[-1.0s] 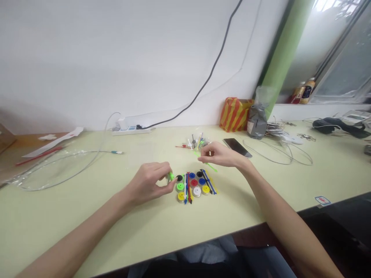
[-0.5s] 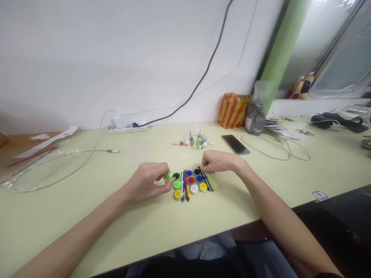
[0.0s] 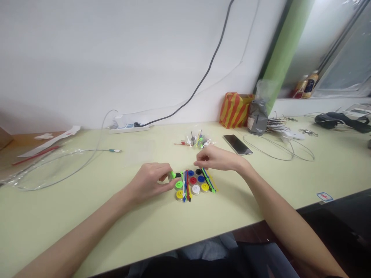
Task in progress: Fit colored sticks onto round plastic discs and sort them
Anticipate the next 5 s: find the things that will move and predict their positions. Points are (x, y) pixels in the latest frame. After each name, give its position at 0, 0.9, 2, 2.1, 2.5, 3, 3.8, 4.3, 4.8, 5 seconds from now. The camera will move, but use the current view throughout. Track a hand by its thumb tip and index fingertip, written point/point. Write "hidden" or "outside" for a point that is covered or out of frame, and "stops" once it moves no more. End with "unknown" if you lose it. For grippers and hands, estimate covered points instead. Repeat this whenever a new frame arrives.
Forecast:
green plastic disc: (172, 175) (203, 151) (212, 168) stops
white plastic stick: hidden hidden hidden hidden hidden hidden (189, 147) (173, 147) (167, 158) (169, 162)
white plastic disc: hidden hidden hidden hidden hidden hidden hidden (173, 149) (167, 161) (169, 164)
left hand: (177, 178)/(168, 181) (169, 165)/(175, 154) (165, 164)/(174, 160) (165, 164)/(174, 160) (166, 163)/(174, 161) (166, 164)/(173, 161) (167, 165)/(174, 164) (171, 164)/(172, 154) (171, 163)/(170, 166) (175, 170)/(173, 168)
right hand: (197, 166)/(205, 172) (207, 153)/(207, 156) (215, 168)/(215, 168) (215, 168)/(215, 168) (215, 168)/(214, 169) (213, 152)/(208, 155) (192, 150)/(190, 153) (187, 146)/(185, 151) (176, 159)/(177, 159) (173, 168)/(173, 169)

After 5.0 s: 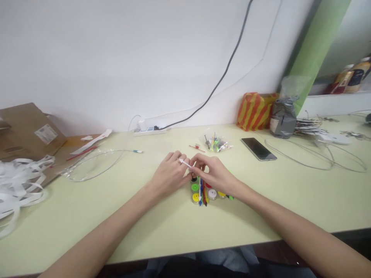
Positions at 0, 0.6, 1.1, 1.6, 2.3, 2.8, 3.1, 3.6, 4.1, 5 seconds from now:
white plastic stick: (187, 164) (197, 176) (213, 157) (228, 178) (229, 184) stops
white plastic disc: (186, 166) (192, 177) (182, 174) (185, 174) (189, 173) (193, 172) (188, 175) (221, 164) (237, 181) (234, 179)
left hand: (191, 172)/(190, 170) (193, 177)/(195, 180) (183, 173)/(182, 179) (185, 174)/(184, 179) (186, 173)/(185, 178) (198, 181)/(191, 173) (197, 182)/(188, 176) (186, 169)/(188, 154) (187, 171)/(193, 154) (187, 171)/(196, 156)
right hand: (190, 170)/(190, 171) (194, 172)/(196, 174) (213, 151)/(217, 154) (219, 171)/(233, 174) (223, 172)/(235, 178) (200, 173)/(203, 174) (189, 176)/(197, 179) (222, 164)/(229, 168) (240, 184)/(243, 181) (235, 183)/(240, 174)

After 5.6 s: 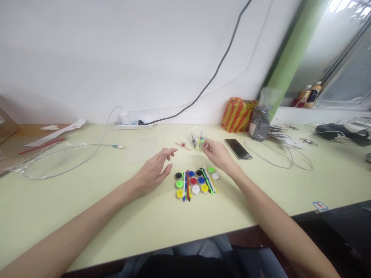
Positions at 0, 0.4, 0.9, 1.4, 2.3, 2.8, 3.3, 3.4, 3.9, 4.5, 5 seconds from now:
red plastic stick: (183, 146) (183, 146) (183, 150) (184, 161) (172, 165) (174, 164) (176, 165) (176, 166) (186, 177) (209, 170) (213, 179)
red plastic disc: (183, 144) (183, 144) (183, 150) (184, 162) (175, 164) (174, 164) (177, 171) (178, 173) (179, 179) (175, 171) (175, 171)
left hand: (171, 165)/(178, 152) (171, 168)/(179, 155) (173, 169)/(181, 156) (178, 169)/(180, 152) (177, 167)/(176, 165) (177, 170)/(177, 167) (179, 176)/(176, 175) (178, 178)/(176, 177) (180, 180)/(181, 182) (178, 173)/(174, 174) (178, 174)/(173, 175)
right hand: (204, 148)/(203, 150) (191, 155)/(189, 159) (188, 157)/(192, 163) (187, 153)/(188, 153) (179, 165)/(176, 168) (179, 168)/(178, 170) (176, 173)/(181, 175) (177, 174)/(181, 176) (180, 175)/(185, 179) (204, 166)/(212, 172) (209, 169)/(217, 173)

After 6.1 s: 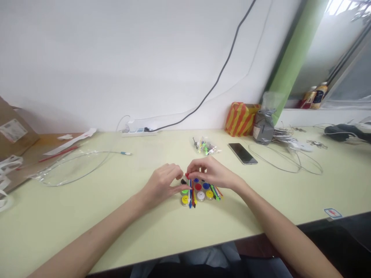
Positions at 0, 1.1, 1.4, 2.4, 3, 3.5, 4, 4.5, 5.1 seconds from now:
red plastic disc: (188, 175) (224, 190) stops
clear plastic bag: (202, 144) (202, 144) (202, 144) (195, 144) (196, 159) (196, 156) (206, 151) (210, 147) (174, 150)
red disc with stick: hidden hidden hidden hidden (192, 160) (186, 162) (182, 164) stops
blue disc with stick: hidden hidden hidden hidden hidden (192, 157) (185, 167) stops
black disc with stick: hidden (193, 143) (193, 143) (193, 143) (186, 162) (179, 163) (175, 157) stops
green disc with stick: hidden hidden hidden hidden (202, 156) (204, 153) (207, 150) (192, 160) (192, 160)
left hand: (189, 187)/(179, 182) (179, 175)/(183, 179) (177, 173)/(182, 175) (173, 172)/(176, 177) (177, 176)/(180, 172) (175, 171)/(175, 161) (177, 178)/(181, 160) (177, 178)/(183, 163) (184, 170)/(187, 158)
right hand: (190, 175)/(189, 176) (220, 177)/(228, 179) (208, 155)/(215, 161) (198, 148)/(197, 147) (202, 147)/(203, 153) (205, 147)/(203, 146) (210, 143)/(208, 134) (217, 138)/(215, 126) (189, 161)/(191, 143)

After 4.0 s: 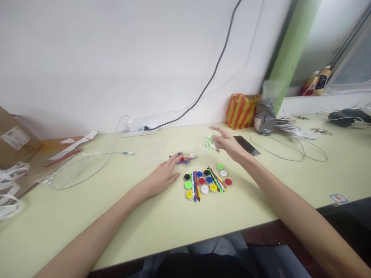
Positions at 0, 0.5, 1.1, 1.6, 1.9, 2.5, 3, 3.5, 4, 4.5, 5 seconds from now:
clear plastic bag: (208, 145) (211, 141) (173, 146) (176, 140) (171, 137) (171, 138) (174, 141) (166, 131) (169, 137) (152, 150) (150, 153)
green disc with stick: (209, 144) (195, 154) stops
left hand: (180, 173)/(183, 156) (180, 174)/(185, 158) (186, 165)/(189, 153) (175, 155)/(175, 166) (181, 161)/(177, 170) (171, 154)/(172, 162) (169, 153)/(172, 161) (172, 153)/(178, 154) (174, 153)/(180, 156) (143, 148)/(145, 154) (151, 155)/(149, 145)
right hand: (211, 136)/(209, 128) (218, 132)/(215, 119) (190, 156)/(192, 138) (197, 149)/(198, 155) (196, 148)/(197, 154) (193, 153)/(196, 160) (194, 149)/(197, 157) (183, 166)/(186, 172) (184, 161)/(190, 166) (201, 145)/(202, 151) (206, 151)/(199, 148)

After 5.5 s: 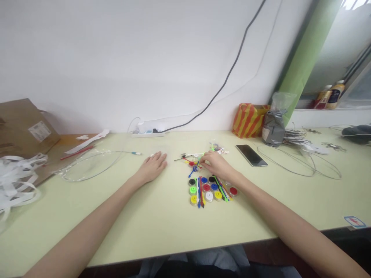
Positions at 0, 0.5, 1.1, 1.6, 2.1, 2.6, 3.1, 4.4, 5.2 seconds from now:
red disc with stick: (191, 164) (192, 164) (195, 160) (190, 156) (185, 173) (195, 173) (194, 172) (184, 180) (195, 171)
yellow disc with stick: (198, 164) (197, 162) (203, 158) (208, 157) hidden hidden hidden hidden hidden
left hand: (166, 162)/(166, 155) (185, 169)/(194, 162) (190, 173)/(198, 167) (186, 161)/(186, 151) (194, 174)/(192, 173) (198, 180)/(195, 180) (194, 176)/(192, 171) (190, 187)/(187, 182) (195, 179)/(193, 184)
right hand: (202, 163)/(200, 166) (200, 164)/(201, 168) (201, 161)/(202, 165) (196, 158)/(197, 163) (191, 170)/(184, 168) (194, 173)/(198, 178) (195, 171)/(195, 173) (204, 157)/(199, 163) (190, 170)/(192, 175)

